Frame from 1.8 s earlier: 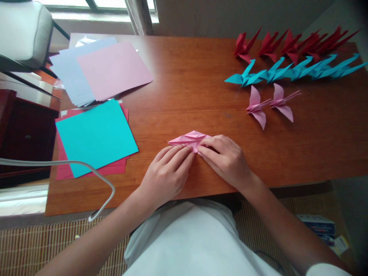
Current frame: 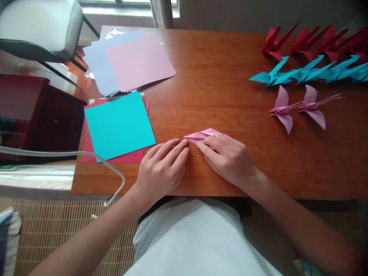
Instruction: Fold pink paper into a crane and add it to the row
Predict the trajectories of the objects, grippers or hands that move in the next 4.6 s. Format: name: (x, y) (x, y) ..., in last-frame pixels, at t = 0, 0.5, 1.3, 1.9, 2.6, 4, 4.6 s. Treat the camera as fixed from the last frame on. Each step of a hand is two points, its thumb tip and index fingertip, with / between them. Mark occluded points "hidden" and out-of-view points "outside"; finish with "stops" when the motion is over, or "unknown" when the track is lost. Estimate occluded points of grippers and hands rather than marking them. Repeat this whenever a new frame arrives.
right hand: (204, 148)/(197, 146) (203, 148)/(196, 146) (197, 141)/(198, 147) (197, 141)/(196, 144) (195, 139)/(196, 147) (196, 143)/(193, 143) (195, 145)/(192, 145)

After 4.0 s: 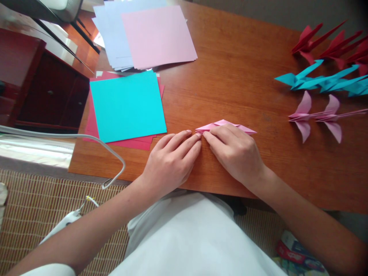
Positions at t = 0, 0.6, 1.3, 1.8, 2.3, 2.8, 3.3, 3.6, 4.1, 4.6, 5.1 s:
left hand: (195, 155)/(204, 144) (195, 155)/(202, 143) (195, 155)/(203, 142) (195, 155)/(203, 142) (196, 155)/(203, 143) (195, 154)/(203, 143) (190, 153)/(197, 141) (193, 157)/(205, 145) (192, 154)/(197, 140) (195, 156)/(205, 141) (195, 156)/(205, 139)
right hand: (211, 137)/(205, 136) (209, 138)/(204, 138) (209, 141)/(203, 138) (208, 141)/(205, 139) (207, 141)/(203, 139) (207, 141)/(204, 140) (209, 141)/(205, 141) (208, 141)/(203, 141) (210, 140)/(205, 140) (214, 148)/(205, 140) (220, 157)/(212, 149)

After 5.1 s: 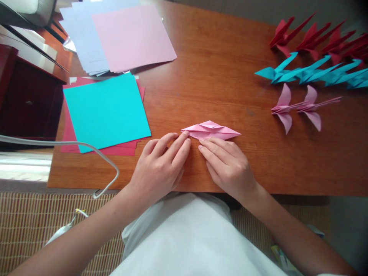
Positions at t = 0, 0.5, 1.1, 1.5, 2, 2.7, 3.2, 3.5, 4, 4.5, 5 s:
left hand: (182, 157)/(190, 140) (192, 159)/(200, 144) (194, 163)/(202, 145) (196, 165)/(203, 146) (193, 165)/(200, 145) (202, 175)/(208, 149) (196, 168)/(203, 148) (195, 165)/(203, 150) (204, 169)/(208, 146) (193, 166)/(196, 145) (198, 150)/(204, 142)
right hand: (207, 156)/(199, 149) (208, 155)/(200, 148) (220, 153)/(209, 145) (221, 152)/(210, 141) (221, 152)/(210, 142) (221, 152)/(210, 142) (221, 152)/(210, 142) (221, 152)/(210, 142) (221, 151)/(212, 143) (219, 151)/(210, 144) (216, 147)/(211, 142)

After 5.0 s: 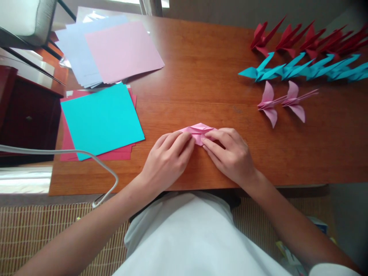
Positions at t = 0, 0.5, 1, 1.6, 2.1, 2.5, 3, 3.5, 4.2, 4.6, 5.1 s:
left hand: (190, 149)/(195, 142) (193, 150)/(199, 143) (193, 149)/(200, 142) (194, 146)/(200, 142) (196, 145)/(201, 140) (196, 142)/(202, 138) (195, 137)/(199, 136) (193, 137)/(198, 135) (179, 153)/(187, 138) (187, 157)/(194, 140) (183, 157)/(193, 142)
right hand: (207, 146)/(202, 141) (207, 146)/(201, 139) (205, 144)/(201, 140) (207, 143)/(201, 141) (207, 143)/(202, 141) (207, 141)/(202, 141) (207, 139)/(204, 141) (206, 138)/(202, 140) (211, 147)/(204, 141) stops

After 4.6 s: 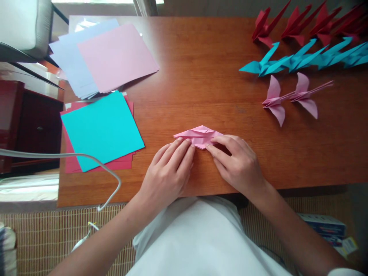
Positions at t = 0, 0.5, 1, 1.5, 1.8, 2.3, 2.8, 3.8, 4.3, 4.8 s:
left hand: (189, 163)/(195, 146) (184, 163)/(193, 148) (172, 146)/(178, 141) (176, 142)/(178, 137) (178, 142)/(179, 140) (178, 143)/(180, 141) (177, 144)/(179, 143) (178, 146)/(184, 144) (178, 146)/(184, 145) (183, 162)/(194, 150)
right hand: (215, 153)/(206, 146) (215, 153)/(205, 147) (215, 152)/(206, 147) (208, 148)/(204, 148) (211, 146)/(205, 145) (212, 144)/(206, 145) (210, 146)/(208, 146) (208, 147)/(203, 146) (206, 150)/(201, 149) (205, 155)/(202, 151)

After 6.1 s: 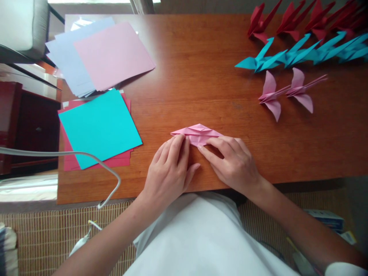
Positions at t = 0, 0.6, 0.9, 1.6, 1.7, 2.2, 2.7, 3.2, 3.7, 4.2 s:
left hand: (198, 164)/(188, 138) (202, 168)/(190, 138) (201, 168)/(192, 139) (202, 171)/(193, 140) (203, 171)/(193, 140) (203, 174)/(192, 141) (207, 182)/(194, 144) (204, 177)/(193, 141) (199, 170)/(194, 142) (199, 169)/(194, 142)
right hand: (209, 155)/(199, 147) (209, 155)/(200, 147) (209, 155)/(201, 146) (207, 151)/(199, 140) (207, 151)/(199, 141) (206, 151)/(198, 142) (206, 151)/(198, 142) (206, 151)/(197, 141) (204, 149)/(198, 143) (203, 147)/(197, 142)

